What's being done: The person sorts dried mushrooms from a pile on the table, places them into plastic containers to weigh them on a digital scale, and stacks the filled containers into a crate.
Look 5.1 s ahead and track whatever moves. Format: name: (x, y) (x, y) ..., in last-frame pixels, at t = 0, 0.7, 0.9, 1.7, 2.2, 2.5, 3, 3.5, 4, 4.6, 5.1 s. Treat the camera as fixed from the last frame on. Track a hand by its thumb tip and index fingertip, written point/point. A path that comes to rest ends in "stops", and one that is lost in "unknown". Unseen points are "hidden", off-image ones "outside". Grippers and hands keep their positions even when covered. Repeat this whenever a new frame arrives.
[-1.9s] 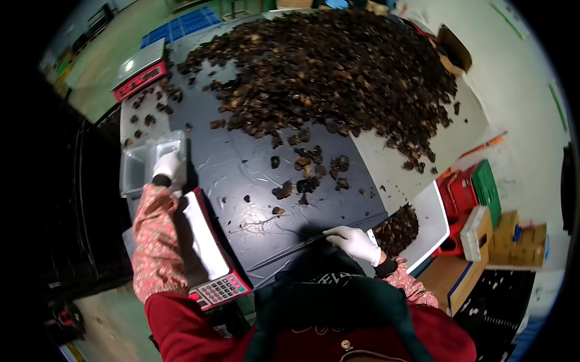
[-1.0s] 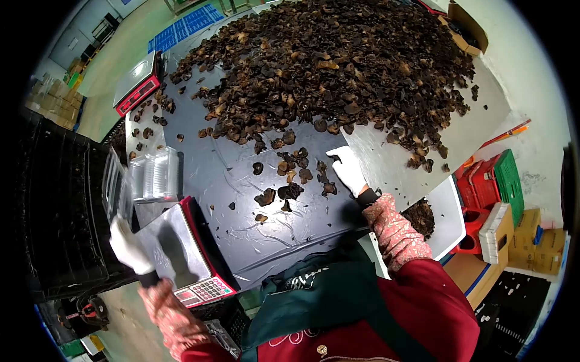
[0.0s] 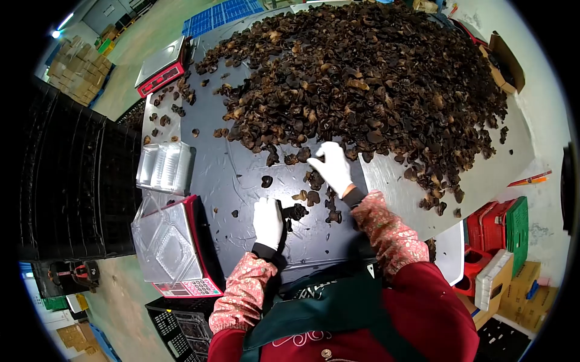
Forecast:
handful of dried mushrooms: (272, 206) (258, 188) (261, 198) (224, 240) (162, 261) (166, 262) (169, 257) stops
handful of dried mushrooms: (319, 158) (341, 173) (337, 185) (331, 168) (159, 237) (166, 255) (175, 251) stops
small bunch of dark dried mushrooms: (295, 212) (295, 212) (295, 212) (295, 212) (295, 212) (295, 212) (295, 212) (288, 211) (254, 241) (259, 240) (260, 240)
left hand: (278, 207)/(274, 202) (260, 181)/(257, 173) (269, 191)/(260, 179) (213, 221)/(214, 215) (146, 258)/(142, 254) (162, 264)/(147, 249) (269, 232)/(267, 221) (286, 210)/(284, 208) (253, 233)/(248, 219) (253, 231)/(249, 220) (265, 235)/(259, 232)
right hand: (310, 161)/(319, 153) (340, 169)/(333, 159) (336, 186)/(329, 173) (326, 170)/(325, 167) (148, 252)/(146, 244) (164, 265)/(151, 253) (307, 197)/(306, 194) (384, 236)/(383, 226) (336, 184)/(326, 172) (354, 210)/(351, 199) (325, 213)/(321, 209)

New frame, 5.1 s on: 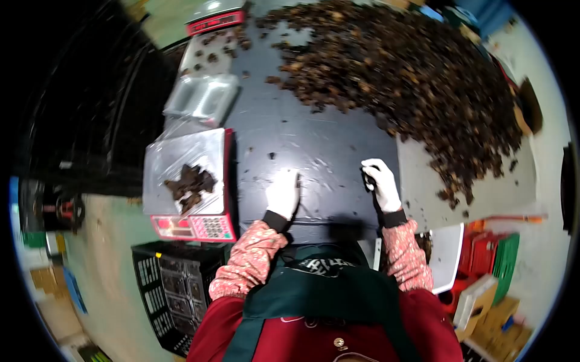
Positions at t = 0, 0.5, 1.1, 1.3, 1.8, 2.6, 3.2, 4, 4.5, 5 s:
small bunch of dark dried mushrooms: (294, 186) (163, 193) (201, 182) hidden hidden hidden hidden hidden hidden hidden
left hand: (301, 180)/(296, 176) (158, 190)/(154, 185) (190, 181)/(181, 167) (213, 190)/(207, 178) (193, 175)/(181, 166) (317, 107)/(305, 89) (326, 64)/(321, 58) (294, 163)/(297, 136) (295, 173)/(298, 161) (287, 202)/(288, 183)
right hand: (367, 170)/(364, 165) (191, 183)/(185, 168) (271, 162)/(269, 156) (325, 179)/(323, 177) (429, 254)/(431, 252) (400, 119)/(415, 99) (342, 81)/(344, 52) (394, 145)/(392, 127) (308, 179)/(310, 169) (295, 151)/(301, 140)

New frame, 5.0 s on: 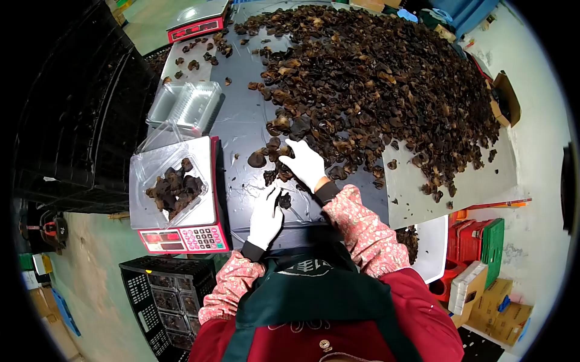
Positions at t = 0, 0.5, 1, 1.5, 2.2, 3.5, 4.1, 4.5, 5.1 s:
bunch of dried mushroom pieces: hidden hidden hidden (267, 177) (260, 169) (266, 181) (276, 198) (281, 204) (187, 210)
left hand: (278, 208)/(279, 189) (260, 194)/(262, 187) (275, 169)/(273, 163) (264, 180)/(262, 173) (251, 168)/(247, 153) (267, 182)/(261, 177) (280, 197)/(273, 191) (284, 199)/(278, 199) (176, 197)/(175, 196)
right hand: (283, 157)/(288, 146) (326, 167)/(324, 164) (386, 210)/(388, 200) (298, 169)/(304, 166) (275, 155)/(276, 135) (286, 173)/(286, 168) (383, 204)/(382, 204) (380, 210)/(378, 205) (294, 166)/(293, 157)

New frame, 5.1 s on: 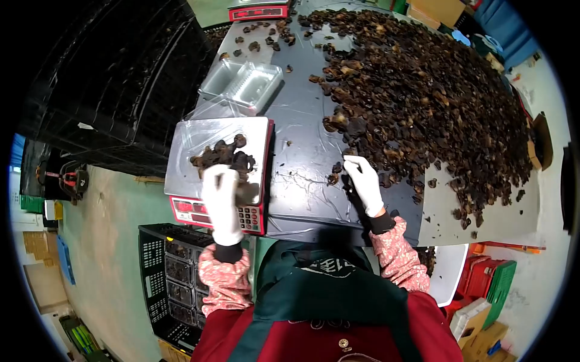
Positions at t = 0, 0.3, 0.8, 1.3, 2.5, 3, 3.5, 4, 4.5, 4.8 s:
bunch of dried mushroom pieces: (237, 186) (212, 166) hidden hidden hidden hidden hidden hidden hidden hidden
left hand: (228, 170)/(227, 169) (199, 158)/(196, 157) (218, 167)/(199, 148) (236, 164)/(223, 139) (352, 194)/(352, 186) (333, 180)/(340, 187) (362, 184)/(356, 180) (317, 168)/(319, 165) (323, 162)/(321, 164) (313, 164)/(314, 165)
right hand: (346, 164)/(346, 155) (244, 136)/(240, 121) (229, 145)/(214, 114) (299, 123)/(291, 118) (431, 218)/(425, 211) (404, 216)/(401, 214) (385, 218)/(385, 217) (345, 159)/(350, 149) (371, 164)/(369, 156) (352, 166)/(352, 162)

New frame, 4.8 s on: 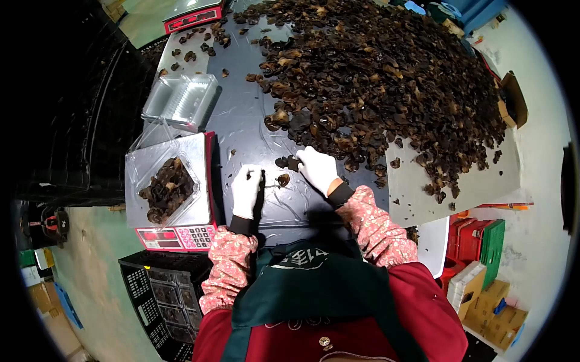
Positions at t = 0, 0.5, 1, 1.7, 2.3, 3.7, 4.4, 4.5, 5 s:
left hand: (259, 169)/(260, 170) (286, 179)/(281, 177) (270, 211)/(267, 208) (306, 200)/(307, 199) (273, 178)/(265, 170) (272, 217)/(275, 213) (318, 193)/(318, 187) (320, 198)/(321, 193) (317, 190)/(311, 170)
right hand: (301, 163)/(301, 158) (399, 232)/(401, 226) (283, 166)/(285, 158) (412, 224)/(415, 220) (275, 169)/(275, 164) (403, 215)/(405, 215) (346, 163)/(364, 147) (350, 161)/(357, 150) (338, 176)/(335, 171)

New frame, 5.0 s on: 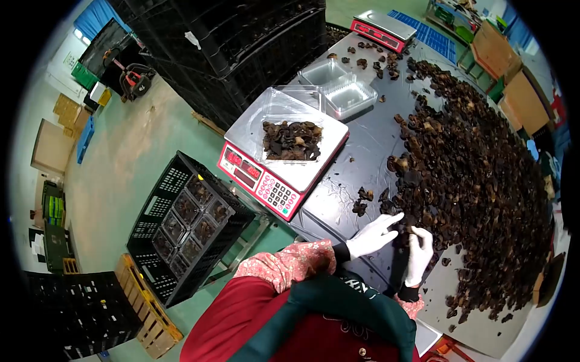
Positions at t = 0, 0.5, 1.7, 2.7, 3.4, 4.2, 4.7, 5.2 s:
left hand: (394, 233)/(400, 217) (328, 167)/(326, 156) (316, 135)/(320, 126) (351, 211)/(352, 208) (352, 210)/(358, 208) (329, 185)/(328, 167) (244, 132)/(239, 119) (186, 170)/(191, 163)
right hand: (413, 236)/(414, 231) (400, 218)/(397, 210) (404, 224)/(398, 218) (370, 217)/(360, 212) (404, 327)/(412, 323) (376, 224)/(373, 219) (379, 218)/(373, 216) (370, 213)/(368, 201)

